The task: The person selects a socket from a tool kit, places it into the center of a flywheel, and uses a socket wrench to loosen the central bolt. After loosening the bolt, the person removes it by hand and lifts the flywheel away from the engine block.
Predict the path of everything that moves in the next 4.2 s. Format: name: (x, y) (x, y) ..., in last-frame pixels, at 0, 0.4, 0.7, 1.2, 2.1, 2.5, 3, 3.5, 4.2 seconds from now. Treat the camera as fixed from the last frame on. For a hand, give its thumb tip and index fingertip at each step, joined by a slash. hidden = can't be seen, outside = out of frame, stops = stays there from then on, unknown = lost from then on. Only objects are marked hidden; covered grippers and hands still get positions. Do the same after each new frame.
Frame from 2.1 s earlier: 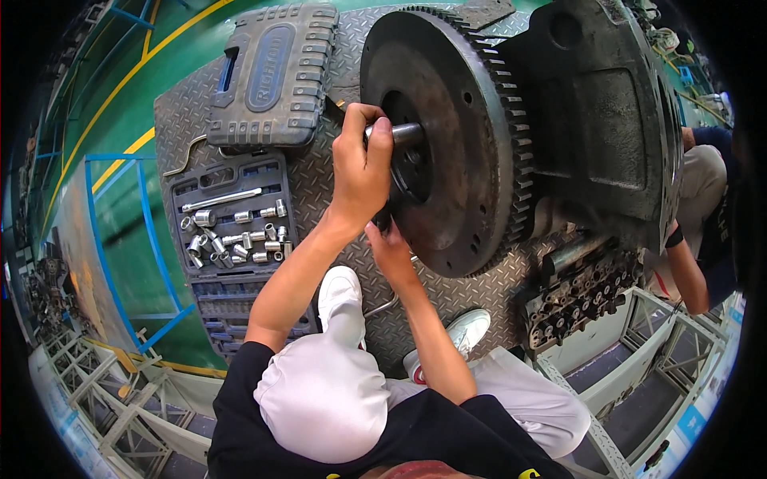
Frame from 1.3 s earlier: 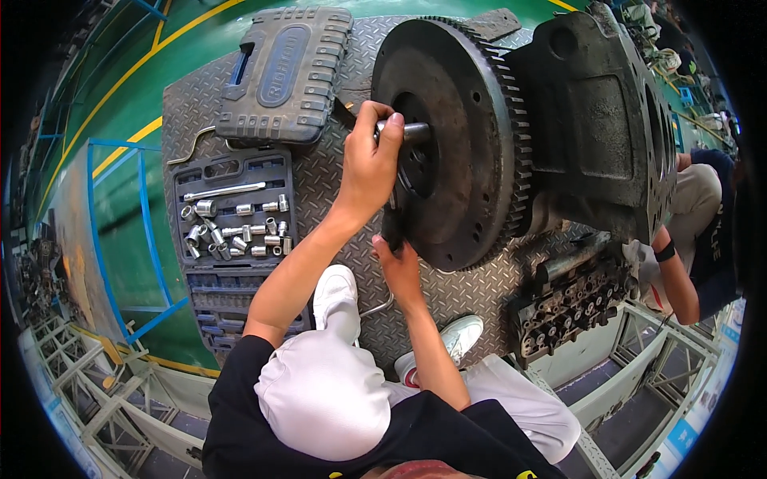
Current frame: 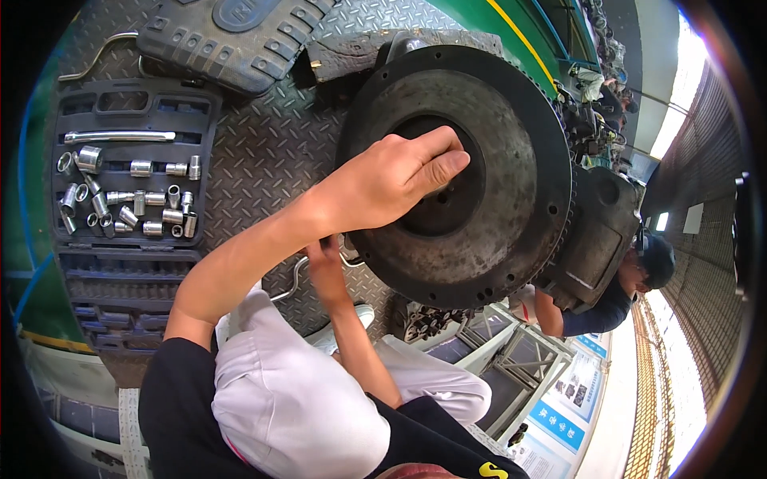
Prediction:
chrome ratchet wrench with black grip and socket: (378, 204) (369, 164) (357, 133) (381, 159) (362, 192) (372, 215) (370, 212) (363, 204) (331, 160)
left hand: (466, 160)/(452, 167) (463, 176)/(447, 163) (459, 178)/(445, 164) (457, 158)/(446, 155) (449, 130)/(432, 156) (441, 138)/(436, 156) (422, 137)/(436, 142) (416, 139)/(432, 141) (385, 135)/(394, 129)
right hand: (306, 230)/(305, 222) (291, 153)/(286, 151) (293, 109)/(285, 109) (264, 191)/(285, 170) (288, 217)/(294, 203) (310, 280)/(315, 274) (326, 268)/(329, 264) (317, 251)/(316, 246) (285, 186)/(297, 167)

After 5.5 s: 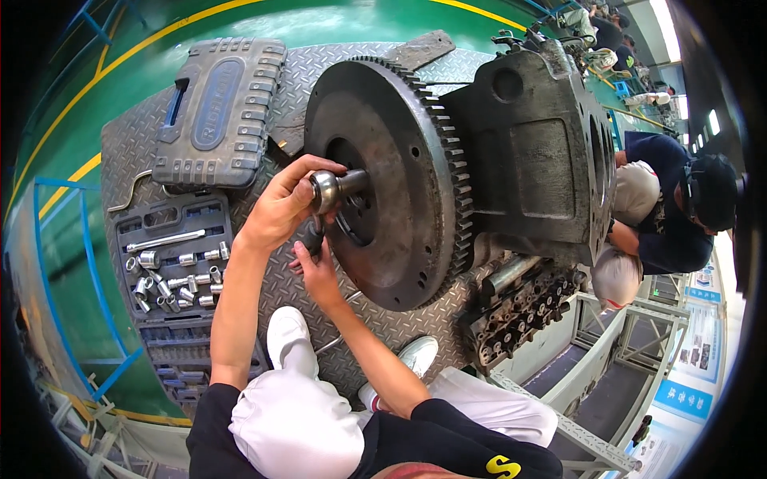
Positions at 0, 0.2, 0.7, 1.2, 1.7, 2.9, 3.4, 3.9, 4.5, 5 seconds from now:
chrome ratchet wrench with black grip and socket: (319, 218) (320, 220) (325, 223) (327, 222) (336, 222) (334, 224) (337, 240) (353, 262) (338, 253) (327, 266)
left hand: (305, 182)/(338, 169) (304, 181)/(340, 168) (303, 173)/(344, 166) (308, 192)/(329, 172) (323, 211)/(338, 186) (322, 200)/(344, 200) (311, 202)/(346, 202) (311, 208)/(350, 225) (308, 209)/(334, 203) (330, 165)/(331, 173)
right hand: (297, 245)/(303, 238) (300, 248)/(307, 235) (308, 254)/(309, 255) (310, 254)/(309, 258) (317, 252)/(314, 254) (313, 255)/(315, 251) (325, 291)/(328, 289) (380, 348)/(373, 341) (343, 322)/(354, 313) (393, 308)/(363, 294)

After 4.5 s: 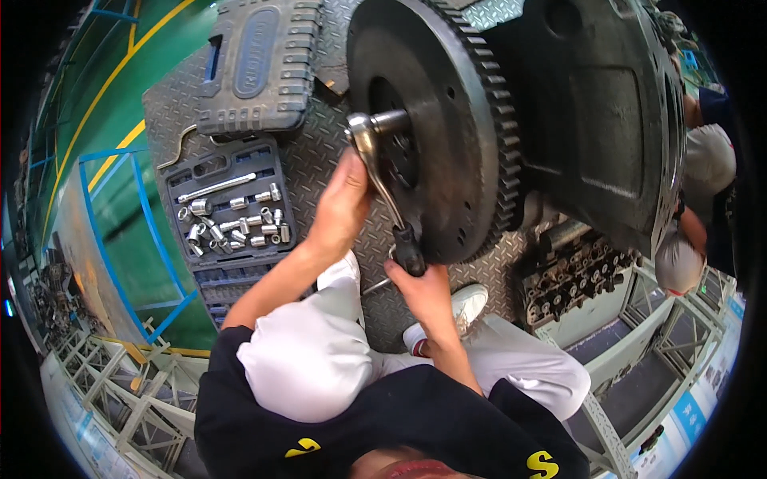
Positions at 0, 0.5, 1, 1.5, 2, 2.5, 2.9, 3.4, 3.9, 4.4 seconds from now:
chrome ratchet wrench with black grip and socket: (385, 195) (374, 208) (373, 208) (370, 207) (372, 204) (372, 188) (377, 194) (381, 192) (370, 193) (360, 195)
left hand: (349, 151)/(379, 144) (373, 104)/(376, 112) (378, 102)/(369, 116) (378, 103)/(370, 118) (378, 107)/(370, 114) (349, 106)/(363, 106) (334, 129)/(370, 129) (338, 128)/(374, 130) (372, 151)/(332, 119) (359, 154)/(338, 125)
right hand: (389, 266)/(402, 257) (443, 254)/(414, 237) (422, 235)/(408, 230) (404, 241)/(394, 240) (402, 230)/(398, 227) (417, 212)/(402, 210) (411, 222)/(393, 221) (417, 220)/(394, 224) (412, 210)/(386, 212) (419, 201)/(391, 200)

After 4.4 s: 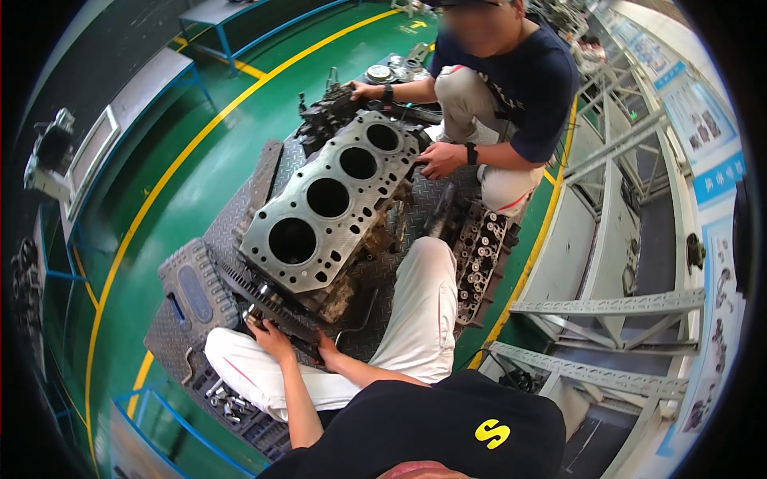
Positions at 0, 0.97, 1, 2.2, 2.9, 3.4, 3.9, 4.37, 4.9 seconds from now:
chrome ratchet wrench with black grip and socket: (285, 336) hidden hidden hidden (271, 364) (286, 341) (295, 338) (293, 336) (278, 320)
left hand: (265, 320)/(250, 314) (235, 328)/(229, 319) (235, 328)/(229, 319) (234, 328)/(225, 320) (227, 318)/(217, 309) (245, 307)/(244, 310) (251, 303)/(255, 308) (253, 304)/(255, 310) (261, 305)/(270, 305)
right hand: (320, 319)/(310, 328) (293, 334)/(281, 338) (288, 339)/(277, 343) (298, 333)/(280, 350) (303, 344)/(284, 365) (311, 356)/(318, 366) (315, 351)/(322, 362) (315, 354)/(326, 366) (256, 329)/(269, 318)

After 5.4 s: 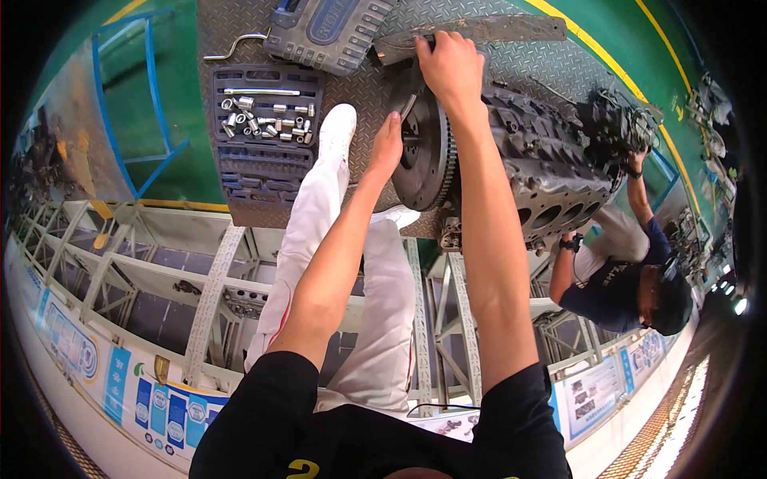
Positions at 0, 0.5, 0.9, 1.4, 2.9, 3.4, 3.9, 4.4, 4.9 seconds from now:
chrome ratchet wrench with black grip and socket: (411, 102) (411, 107) (414, 192) (393, 184) (386, 183) (388, 179) (373, 162) (384, 186) (382, 188)
left hand: (396, 113)/(399, 117) (393, 113)/(405, 126) (404, 133)/(410, 134) (415, 145)/(407, 138) (406, 144)/(403, 138) (402, 148)/(402, 139) (395, 138)/(402, 128) (399, 142)/(410, 134) (391, 141)/(399, 131)
right hand: (418, 40)/(438, 40) (420, 47)/(442, 48) (424, 255)/(439, 246) (382, 220)/(392, 215) (377, 222)/(382, 225) (378, 211)/(385, 210) (363, 177)/(374, 167) (377, 222)/(380, 230) (390, 215)/(381, 212)

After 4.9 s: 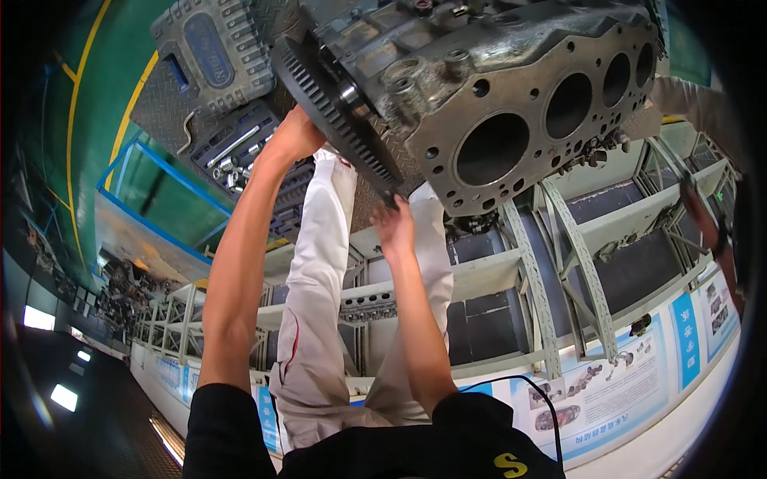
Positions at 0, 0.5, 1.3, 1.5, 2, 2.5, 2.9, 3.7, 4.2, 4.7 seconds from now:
chrome ratchet wrench with black grip and socket: (363, 174) (345, 178) (338, 183) (361, 182) (342, 187) (340, 183) (338, 180) (342, 179) (360, 171) (360, 189)
left hand: (331, 125)/(336, 108) (331, 128)/(336, 108) (329, 137)/(333, 108) (329, 138)/(332, 103) (330, 135)/(329, 108) (328, 133)/(327, 105) (331, 131)/(327, 100) (340, 122)/(344, 106) (344, 127)/(342, 105) (351, 119)/(342, 107)
right hand: (399, 193)/(389, 195) (381, 241)/(390, 234) (368, 239)/(375, 237) (398, 211)/(389, 206) (368, 231)/(377, 227) (384, 170)/(373, 162) (373, 229)/(383, 225) (370, 232)/(390, 230) (410, 214)/(399, 208) (365, 214)/(372, 223)

